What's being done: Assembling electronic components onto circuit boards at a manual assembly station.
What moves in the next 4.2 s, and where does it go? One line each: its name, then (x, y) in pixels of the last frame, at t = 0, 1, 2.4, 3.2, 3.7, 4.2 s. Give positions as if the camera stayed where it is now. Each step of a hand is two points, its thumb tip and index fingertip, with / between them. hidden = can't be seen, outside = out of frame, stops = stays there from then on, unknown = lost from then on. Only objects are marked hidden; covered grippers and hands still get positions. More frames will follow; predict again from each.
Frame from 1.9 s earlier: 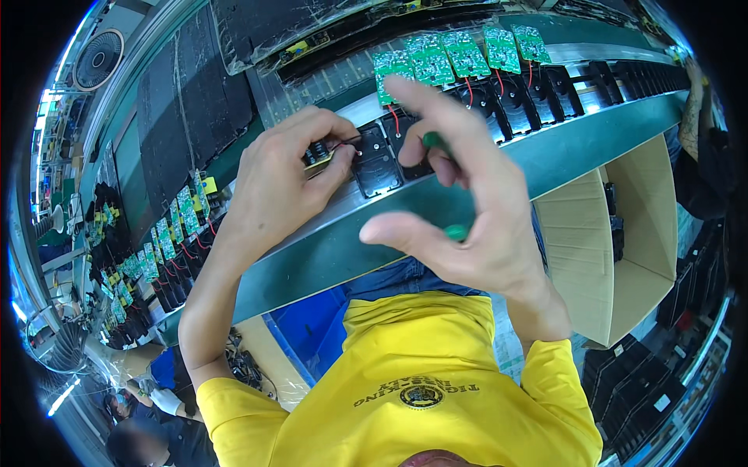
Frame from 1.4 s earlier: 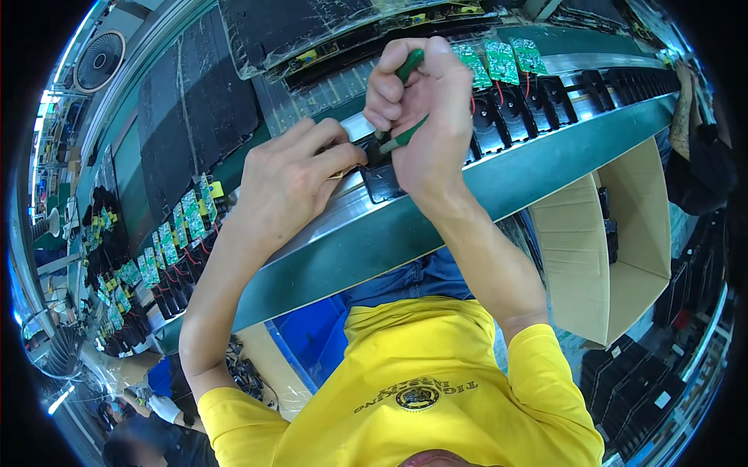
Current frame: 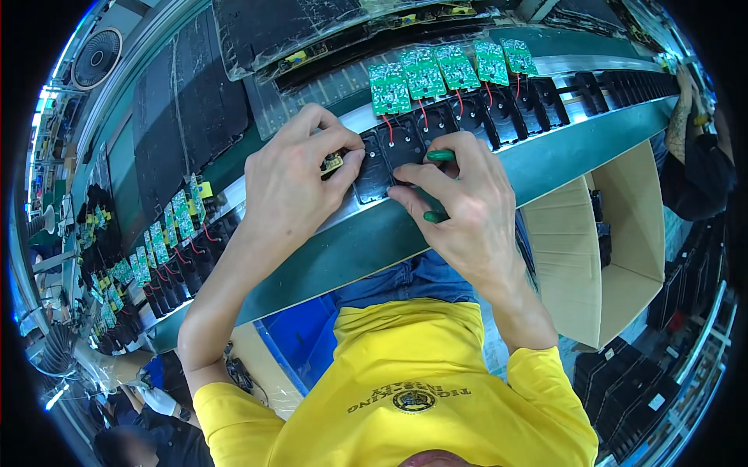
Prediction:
green-handled pliers: (437, 181) (401, 108) (414, 193) (538, 117) (457, 129) (311, 196)
small circuit board with wires: (332, 163) hidden (363, 99) (375, 95) (302, 134) (211, 190)
black plastic housing: (372, 169) (372, 169) (372, 169) (389, 153) (294, 201) (211, 257)
bunch of circuit boards wired to housings: (462, 96) (462, 96) (462, 96) (459, 98) (370, 133) (231, 203)
left hand: (348, 154)/(345, 157) (357, 158)/(354, 156) (358, 129)/(373, 90) (323, 226)/(335, 183) (376, 216)/(347, 180) (275, 251)/(238, 238)
right hand: (405, 187)/(404, 173) (418, 41)/(360, 49) (399, 198)/(391, 180) (514, 113)/(523, 104) (425, 140)/(432, 127) (301, 197)/(306, 181)

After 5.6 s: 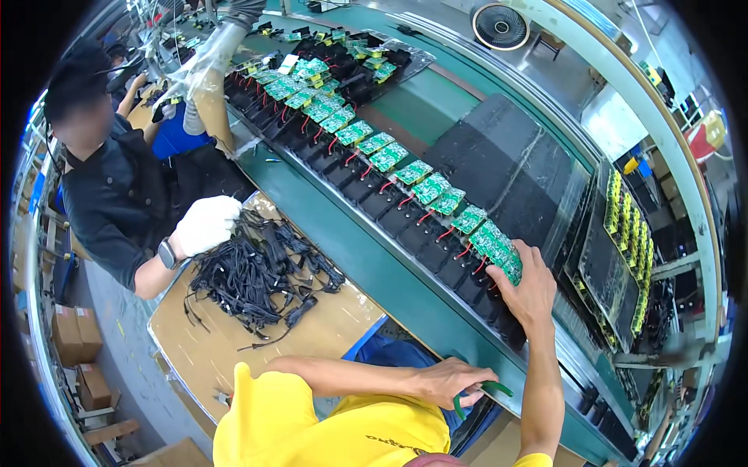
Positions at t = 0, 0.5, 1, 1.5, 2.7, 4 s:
green-handled pliers: (472, 393) (475, 411) (470, 413) (465, 415) hidden (577, 447)
bunch of circuit boards wired to housings: (482, 259) (441, 202) (338, 121) (380, 134) hidden hidden
row of empty black housings: (608, 423) (608, 423) (608, 423) (608, 423) (588, 425) (602, 398)
left hand: (475, 395)/(491, 381) (473, 405)/(486, 399) (469, 406)/(484, 399) (467, 402)/(478, 395) (549, 390)/(564, 378) (630, 319)/(638, 307)
right hand: (488, 271)/(514, 244) (436, 185)/(466, 158) (315, 116)/(352, 105) (473, 204)/(500, 142) (612, 438)/(613, 437) (595, 437)/(589, 431)

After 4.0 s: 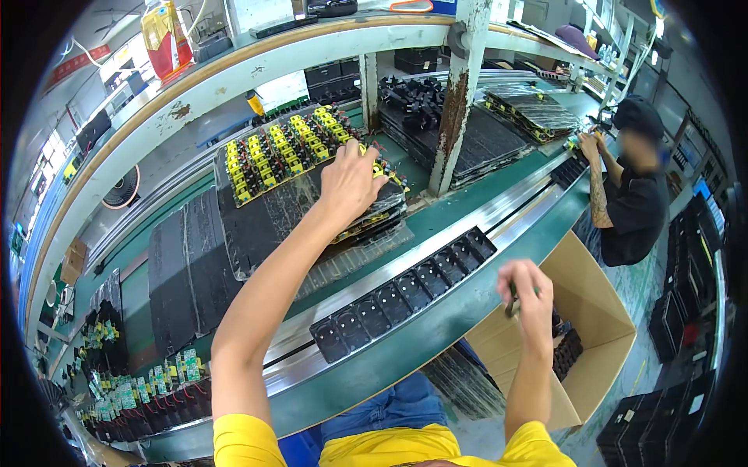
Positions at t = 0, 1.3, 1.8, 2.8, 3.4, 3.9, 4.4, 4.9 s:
green-handled pliers: (512, 301) (408, 325) (390, 331) (372, 347) (372, 347) (344, 305) (333, 314) (386, 333)
small circuit board with wires: (374, 169) (353, 357) (315, 369) (294, 326) (302, 326) (304, 339) hidden hidden
left hand: (377, 176)/(368, 160) (361, 373)/(360, 327) (347, 364)/(347, 355) (309, 331)/(305, 328) (315, 331)/(312, 326) (310, 334)/(315, 333) (316, 337)/(323, 335) (320, 333)/(317, 329)
right hand: (512, 269)/(500, 275) (369, 346)/(368, 338) (358, 343)/(363, 339) (350, 352)/(349, 340) (349, 355)/(344, 334) (357, 251)/(322, 271) (340, 273)/(329, 290) (352, 319)/(346, 308)

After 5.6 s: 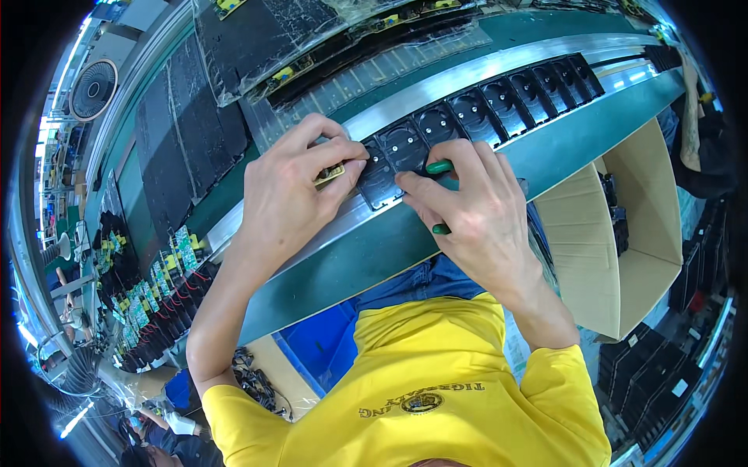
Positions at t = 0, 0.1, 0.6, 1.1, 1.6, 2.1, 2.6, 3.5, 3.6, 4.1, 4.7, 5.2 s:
green-handled pliers: (439, 193) (440, 193) (442, 193) (392, 113) (419, 161) (436, 191) (491, 192) (518, 186) (531, 184) (566, 118) (504, 150) (493, 167)
small circuit board with wires: (330, 174) (330, 174) (352, 167) (357, 153) (361, 140) (366, 126) (274, 158) (199, 234) stops
black plastic housing: (376, 175) (376, 175) (376, 175) (376, 175) (376, 175) (376, 175) (301, 238) (219, 274) stops
small circuit board with wires: hidden hidden hidden hidden hidden hidden hidden outside outside (472, 108) (390, 195) (347, 156)
left hand: (348, 167)/(352, 162) (346, 168)/(351, 159) (362, 159)/(361, 158) (361, 170)/(360, 165) (358, 170)/(357, 159) (356, 154)/(362, 125) (302, 214)/(308, 188) outside outside (469, 135)/(493, 12) (408, 205)/(419, 96) (391, 160)/(387, 157)
right hand: (420, 192)/(409, 179) (420, 193)/(409, 179) (416, 196)/(403, 168) (390, 50)/(354, 79) (351, 75)/(337, 108) (413, 196)/(405, 184) (439, 202)/(427, 177) (466, 194)/(468, 166) (478, 190)/(483, 158) (495, 120)/(495, 72) (421, 181)/(414, 163) (437, 180)/(439, 159)

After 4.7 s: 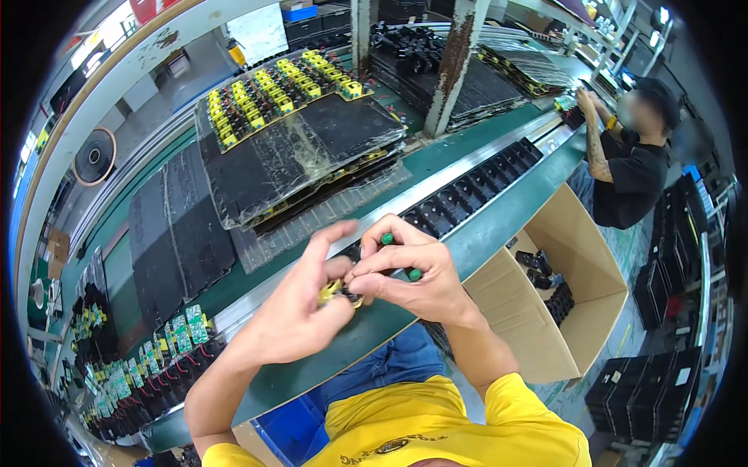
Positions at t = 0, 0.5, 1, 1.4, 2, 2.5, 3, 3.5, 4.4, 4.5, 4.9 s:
green-handled pliers: (400, 257) (406, 270) (390, 287) (391, 287) (390, 285) (367, 233) (346, 253) (406, 260) (393, 285) stops
small circuit board with wires: (339, 292) (312, 272) (305, 268) (306, 272) (313, 275) (318, 283) (320, 279) (323, 275) (326, 270) (321, 268) (327, 271)
left hand: (350, 298)/(353, 233) (339, 274)/(337, 272) (327, 266)/(321, 266) (325, 268)/(321, 267) (326, 271)/(323, 268) (318, 277)/(329, 272) (319, 274)/(330, 269) (328, 275)/(331, 269) (336, 264)/(333, 266) stops
right hand: (356, 282)/(350, 272) (370, 284)/(370, 270) (371, 291)/(369, 279) (370, 291)/(369, 283) (369, 290)/(366, 275) (387, 180)/(348, 200) (347, 188)/(328, 208) (377, 267)/(367, 238) (373, 290)/(370, 281) stops

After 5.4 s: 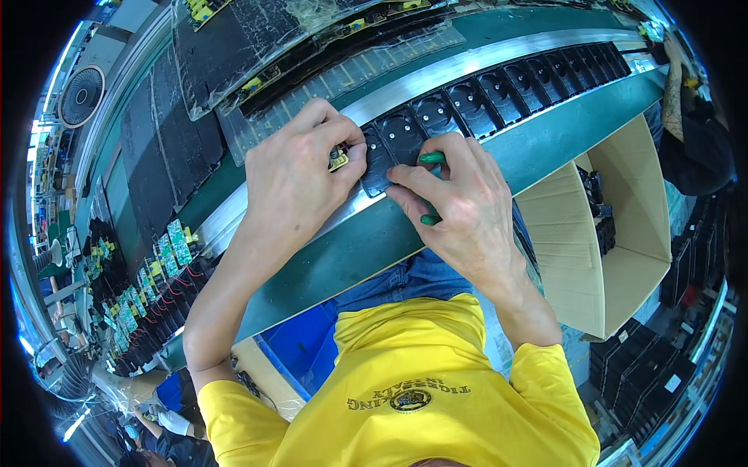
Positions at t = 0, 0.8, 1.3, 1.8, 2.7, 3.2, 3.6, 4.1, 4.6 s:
green-handled pliers: (430, 183) (429, 182) (430, 182) (430, 182) (389, 93) (386, 130) (422, 178) (480, 146) (576, 85)
small circuit board with wires: (338, 158) (339, 157) (339, 156) (339, 156) hidden hidden hidden (299, 115) (188, 219)
black plastic housing: (375, 162) (375, 162) (375, 162) (375, 162) (375, 162) (375, 162) (357, 176) (275, 231) (212, 280)
left hand: (349, 149)/(348, 148) (348, 152)/(345, 149) (346, 153)/(343, 150) (347, 152)/(342, 151) (359, 158)/(358, 153) (376, 152)/(374, 144) (364, 169)/(355, 154) (330, 170)/(345, 135) (206, 228)/(207, 210)

